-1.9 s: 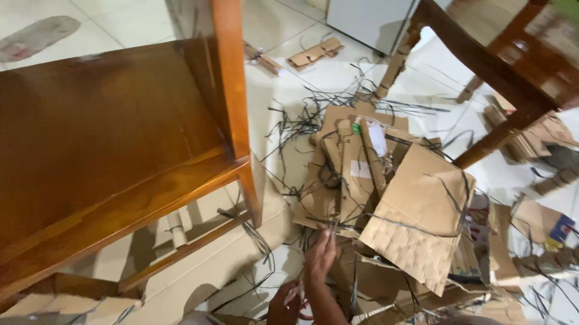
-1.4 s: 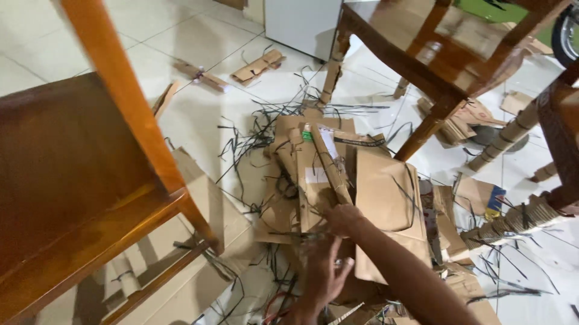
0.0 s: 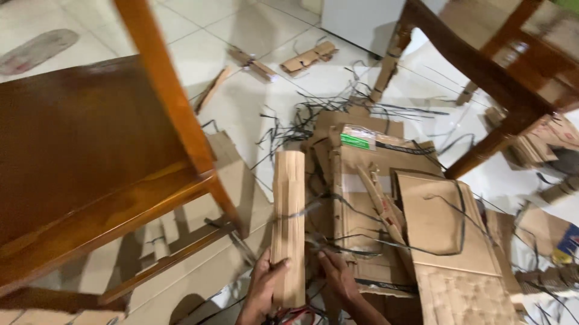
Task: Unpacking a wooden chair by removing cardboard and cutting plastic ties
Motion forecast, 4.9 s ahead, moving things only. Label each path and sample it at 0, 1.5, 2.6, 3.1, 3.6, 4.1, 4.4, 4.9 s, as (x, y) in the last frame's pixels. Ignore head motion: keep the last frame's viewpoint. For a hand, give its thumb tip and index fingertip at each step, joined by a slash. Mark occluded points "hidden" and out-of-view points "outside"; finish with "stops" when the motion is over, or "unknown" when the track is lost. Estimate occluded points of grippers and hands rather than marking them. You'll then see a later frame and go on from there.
folded cardboard strip: (289, 226) (201, 277) (162, 263) (167, 259) (163, 268) (146, 320) (134, 301) outside
left hand: (287, 263)/(288, 248) (183, 304)/(192, 284) (153, 265)/(146, 253) (159, 279)/(153, 256) (164, 286)/(146, 266) outside/(142, 324) (189, 323)/(179, 313) (189, 324)/(195, 309)
right hand: (322, 256)/(315, 256) (272, 284)/(269, 269) (206, 249)/(188, 238) (207, 253)/(192, 234) (214, 249)/(188, 228) (201, 273)/(204, 264) (200, 294)/(198, 273) (189, 317)/(185, 313)

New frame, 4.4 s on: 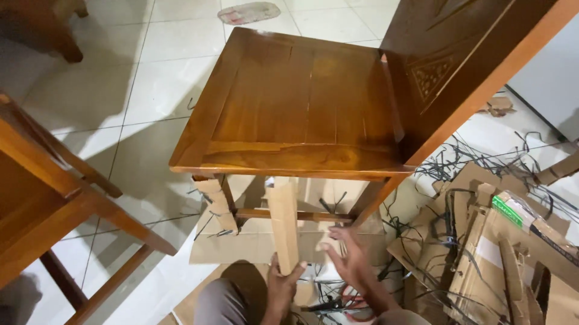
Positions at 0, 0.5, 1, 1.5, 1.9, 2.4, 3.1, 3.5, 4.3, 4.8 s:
folded cardboard strip: (284, 224) (281, 253) (280, 225) (286, 223) (287, 223) (289, 208) (292, 207) stops
left hand: (303, 266)/(292, 254) (294, 267)/(294, 259) (288, 225)/(291, 233) (286, 219)/(293, 215) (254, 229)/(258, 224) (256, 198)/(253, 207) (291, 219)/(286, 190) (283, 205)/(283, 200) (282, 212)/(283, 204) (282, 211)/(283, 204)
right hand: (324, 249)/(329, 233) (302, 261)/(298, 256) (312, 231)/(312, 219) (319, 236)/(315, 213) (320, 229)/(315, 208) (319, 219)/(313, 199) (315, 218)/(312, 199) (306, 214)/(302, 194) (306, 215)/(306, 204) (302, 218)/(308, 214)

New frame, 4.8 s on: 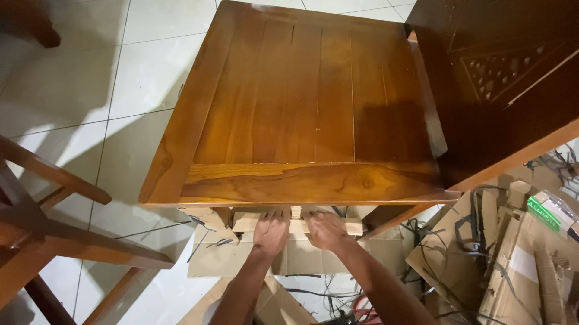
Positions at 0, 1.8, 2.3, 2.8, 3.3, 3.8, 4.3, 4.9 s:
short black plastic tie: hidden hidden hidden hidden (356, 248) (361, 250) (349, 246) (372, 265)
left hand: (284, 227)/(285, 219) (284, 230)/(287, 222) (293, 234)/(292, 213) (321, 223)/(317, 212) (318, 227)/(313, 230) (341, 233)/(329, 199) (334, 225)/(327, 224) (337, 222)/(325, 222)
right hand: (307, 235)/(314, 228) (327, 237)/(326, 216) (327, 234)/(329, 218) (331, 231)/(328, 212) (349, 266)/(353, 250) (363, 259)/(364, 254) (355, 255)/(350, 253) (371, 266)/(372, 260)

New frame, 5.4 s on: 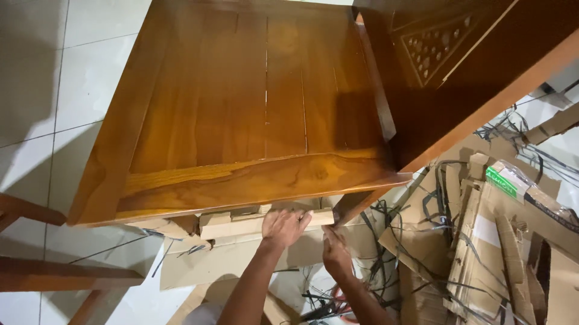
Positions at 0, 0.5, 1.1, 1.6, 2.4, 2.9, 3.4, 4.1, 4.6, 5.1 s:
short black plastic tie: (326, 231) (315, 237) (308, 227) (308, 224) (312, 219) (309, 218) (316, 220) (317, 218) stops
left hand: (308, 217)/(299, 217) (305, 219)/(301, 220) (309, 212)/(300, 222) (308, 210)/(300, 227) (313, 202)/(301, 201) (314, 211)/(312, 210) (311, 212)/(312, 211) (317, 215)/(314, 213) (314, 217)/(312, 217) (314, 217)/(311, 217)
right hand: (326, 240)/(324, 228) (320, 244)/(317, 241) (316, 234)/(317, 228) (312, 234)/(320, 227) (318, 234)/(317, 228) (317, 233)/(317, 223) (326, 233)/(321, 231) (321, 231)/(320, 224) (325, 224)/(323, 222) (321, 222)/(320, 217)

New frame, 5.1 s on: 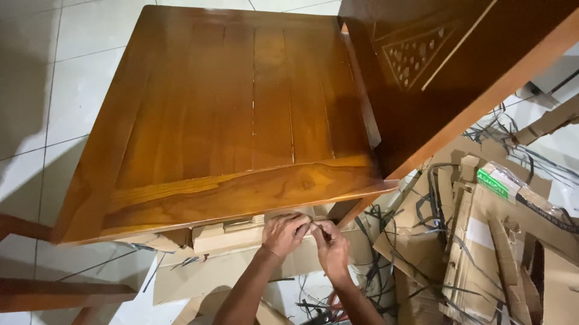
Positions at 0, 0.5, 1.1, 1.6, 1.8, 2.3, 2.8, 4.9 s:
short black plastic tie: (313, 224) (316, 228) (325, 240) (359, 221) (356, 212) hidden hidden hidden
black plastic tie: hidden hidden hidden hidden hidden hidden (337, 278) (314, 250)
left hand: (306, 226)/(303, 226) (303, 234)/(303, 214) (304, 234)/(305, 211) (305, 238)/(300, 206) (317, 247)/(303, 216) (328, 301)/(323, 285) (331, 288)/(332, 278) (297, 220)/(300, 204)
right hand: (313, 231)/(312, 225) (317, 232)/(316, 235) (323, 248)/(326, 245) (358, 245)/(359, 243) (351, 220)/(358, 207) (355, 210)/(359, 206) (342, 290)/(342, 273) (320, 233)/(318, 233)

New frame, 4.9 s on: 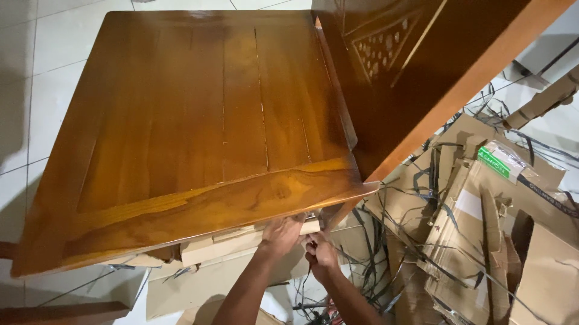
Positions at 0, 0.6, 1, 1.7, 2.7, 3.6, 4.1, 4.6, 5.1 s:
left hand: (289, 223)/(292, 206) (294, 234)/(302, 207) (294, 232)/(291, 216) (298, 239)/(294, 219) (309, 224)/(301, 224) (305, 219)/(299, 216) (305, 220)/(295, 223) (305, 221)/(307, 214) (308, 222)/(307, 217)
right hand: (314, 235)/(311, 235) (315, 229)/(315, 233) (313, 229)/(312, 227) (310, 229)/(310, 228) (313, 238)/(308, 238) (310, 234)/(308, 239) (314, 236)/(318, 237) (313, 248)/(310, 241) (314, 246)/(312, 242)

